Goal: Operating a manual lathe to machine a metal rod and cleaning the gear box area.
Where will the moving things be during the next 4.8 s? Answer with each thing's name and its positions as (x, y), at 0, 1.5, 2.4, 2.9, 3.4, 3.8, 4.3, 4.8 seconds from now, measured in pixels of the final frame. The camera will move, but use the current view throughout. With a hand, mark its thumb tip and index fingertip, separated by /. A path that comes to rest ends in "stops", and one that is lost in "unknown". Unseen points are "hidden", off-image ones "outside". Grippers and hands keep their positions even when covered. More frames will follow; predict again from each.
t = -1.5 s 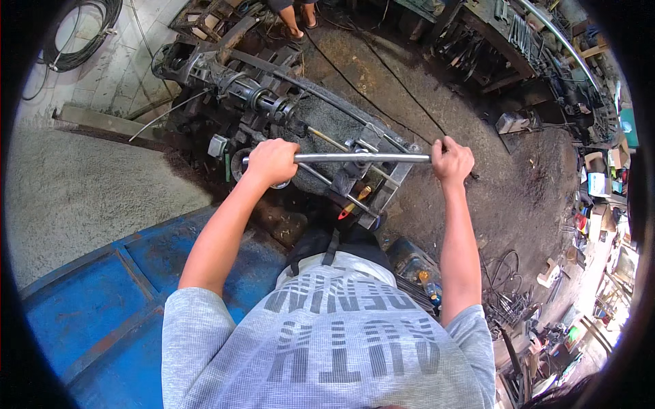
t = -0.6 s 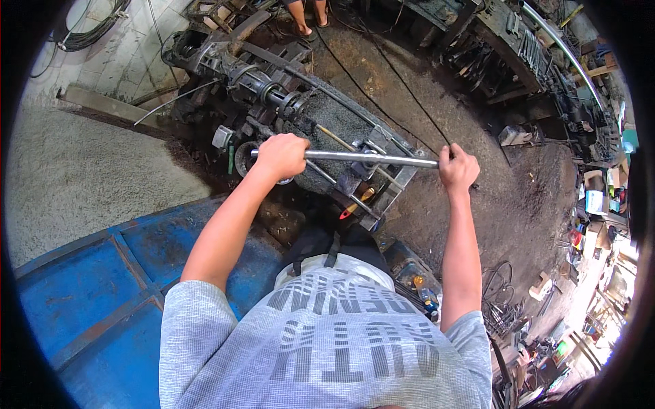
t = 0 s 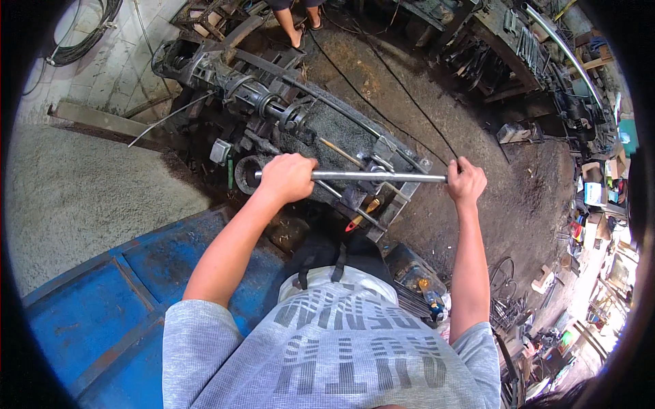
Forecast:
long steel T-handle bar: (366, 176) (361, 170) (371, 176) (376, 169) (376, 168) (380, 165) (381, 167) (377, 161)
left hand: (304, 178)/(306, 172) (308, 161)/(299, 154) (297, 154)/(287, 159) (298, 132)/(288, 133) (307, 121)/(297, 122) (314, 112)/(304, 114) (316, 111)/(306, 112) (315, 118)/(311, 117)
right hand: (453, 161)/(459, 171) (447, 171)/(451, 181) (451, 179)/(452, 188) (453, 188)/(453, 195) (453, 197)/(452, 203) stops

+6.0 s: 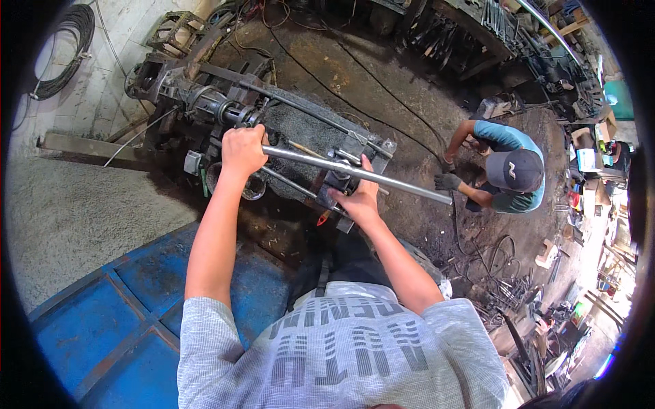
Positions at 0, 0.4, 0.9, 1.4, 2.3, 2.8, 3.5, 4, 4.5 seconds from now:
long steel T-handle bar: (348, 170) (351, 173) (356, 174) (353, 175) (361, 179) (358, 177) (323, 167) stops
sliding vise carriage with clamped rod: (340, 182) (336, 176) (339, 177) (342, 176) (344, 181) (349, 184) (350, 182) (353, 181) (356, 181)
green switch lever: (205, 182) (205, 182) (205, 182) (205, 182) (205, 182) (205, 182) (205, 182) (199, 178) (195, 169)
left hand: (264, 135)/(257, 140) (263, 138)/(255, 141) (266, 139)/(258, 142) (269, 141)/(261, 144) (272, 144)/(265, 146) (278, 150)/(275, 144) (208, 198)/(207, 198) (205, 187)/(208, 188) (197, 174)/(199, 174)
right hand: (331, 191)/(365, 156) (329, 188)/(347, 151) (334, 189)/(350, 152) (338, 192)/(352, 154) (344, 197)/(353, 157) (349, 197)/(359, 158) (353, 203)/(387, 162) (356, 193)/(384, 159) (355, 196)/(386, 161)

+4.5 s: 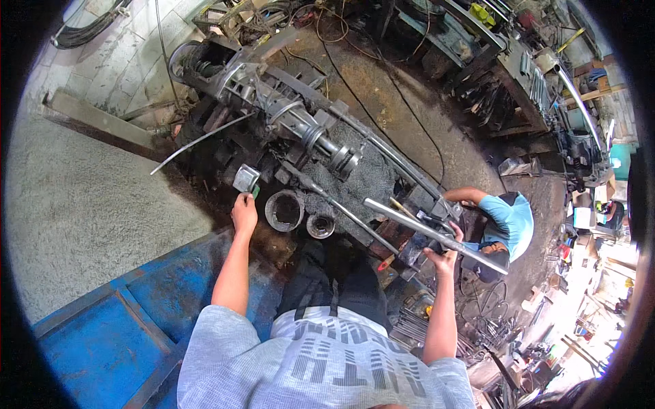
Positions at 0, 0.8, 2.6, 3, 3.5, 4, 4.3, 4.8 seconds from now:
sliding vise carriage with clamped rod: (426, 238) (423, 228) (402, 208) (401, 207) (400, 207) (399, 206) (400, 205) (395, 207)
left hand: (249, 194)/(248, 193) (312, 111)/(321, 115) (321, 111)/(333, 123) (326, 115)/(332, 124) (324, 115)/(331, 122) stops
right hand: (421, 250)/(453, 224) (453, 247)/(444, 227) (429, 220)/(417, 206) (428, 218)/(415, 207) (425, 223)/(413, 210) (424, 216)/(411, 204) (417, 212)/(419, 199) (381, 265)/(386, 273)

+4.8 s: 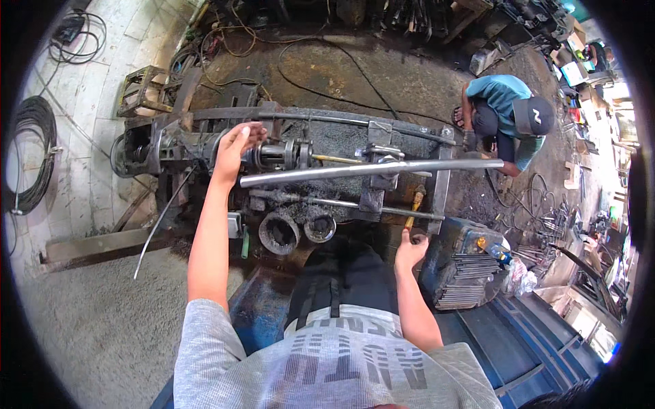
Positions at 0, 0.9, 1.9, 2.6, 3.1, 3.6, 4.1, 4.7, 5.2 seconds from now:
paintbrush with red-tipped yellow handle: (413, 212) (358, 221) (333, 186) (332, 189) (330, 186) (331, 190) (402, 233) (415, 203) (416, 242)
left hand: (247, 128)/(260, 126) (242, 244)/(236, 240) (247, 251)/(242, 245) (248, 251)/(241, 245) (247, 251)/(242, 245) (248, 250)/(243, 245) (253, 249)/(245, 243) stops
right hand: (405, 230)/(414, 235) (363, 241)/(365, 228) (338, 205)/(341, 184) (341, 213)/(344, 191) (337, 210)/(341, 187) (337, 214)/(341, 193) (404, 252)/(408, 242) (407, 232)/(414, 216) (379, 163)/(372, 143)

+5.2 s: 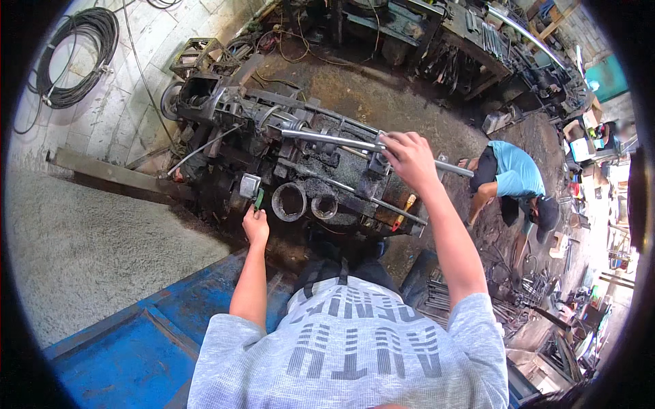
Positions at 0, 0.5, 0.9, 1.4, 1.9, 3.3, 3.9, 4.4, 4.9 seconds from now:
right hand: (387, 153)/(385, 138) (376, 154)/(370, 141) (374, 154)/(368, 141) (372, 153)/(367, 140) (372, 152)/(368, 140) (369, 152)/(365, 140) stops

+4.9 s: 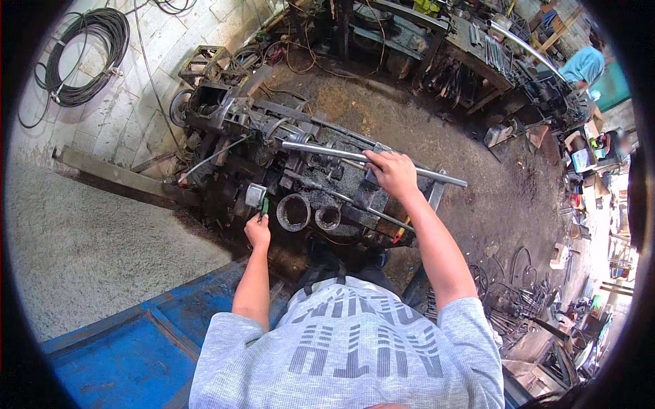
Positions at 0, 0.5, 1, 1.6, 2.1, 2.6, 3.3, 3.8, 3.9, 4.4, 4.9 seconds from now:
long steel T-handle bar: (377, 160) (376, 159) (376, 159) (374, 159) (373, 159) (366, 157) (359, 156) stops
thin metal gear lever rod: (211, 157) (211, 157) (211, 157) (211, 157) (211, 157) (211, 157) (214, 159) (223, 174) (214, 163) (209, 128) (196, 124)
left hand: (265, 215)/(260, 213) (264, 214)/(261, 213) (264, 215)/(260, 213) (265, 217)/(260, 214) (264, 219)/(261, 219) (268, 231)/(266, 229) (227, 164)/(217, 158) (236, 172)/(232, 162) (234, 172)/(229, 162) (183, 106)/(179, 101) (200, 96)/(198, 88)
right hand: (369, 166)/(367, 153) (368, 165)/(366, 153) (368, 166)/(365, 152) (365, 165)/(363, 153) (366, 166)/(364, 153) (368, 167)/(365, 153) (349, 158)/(347, 146) (239, 152)/(233, 165) (234, 149)/(226, 158) (223, 133)/(220, 137) (209, 136)/(207, 139)

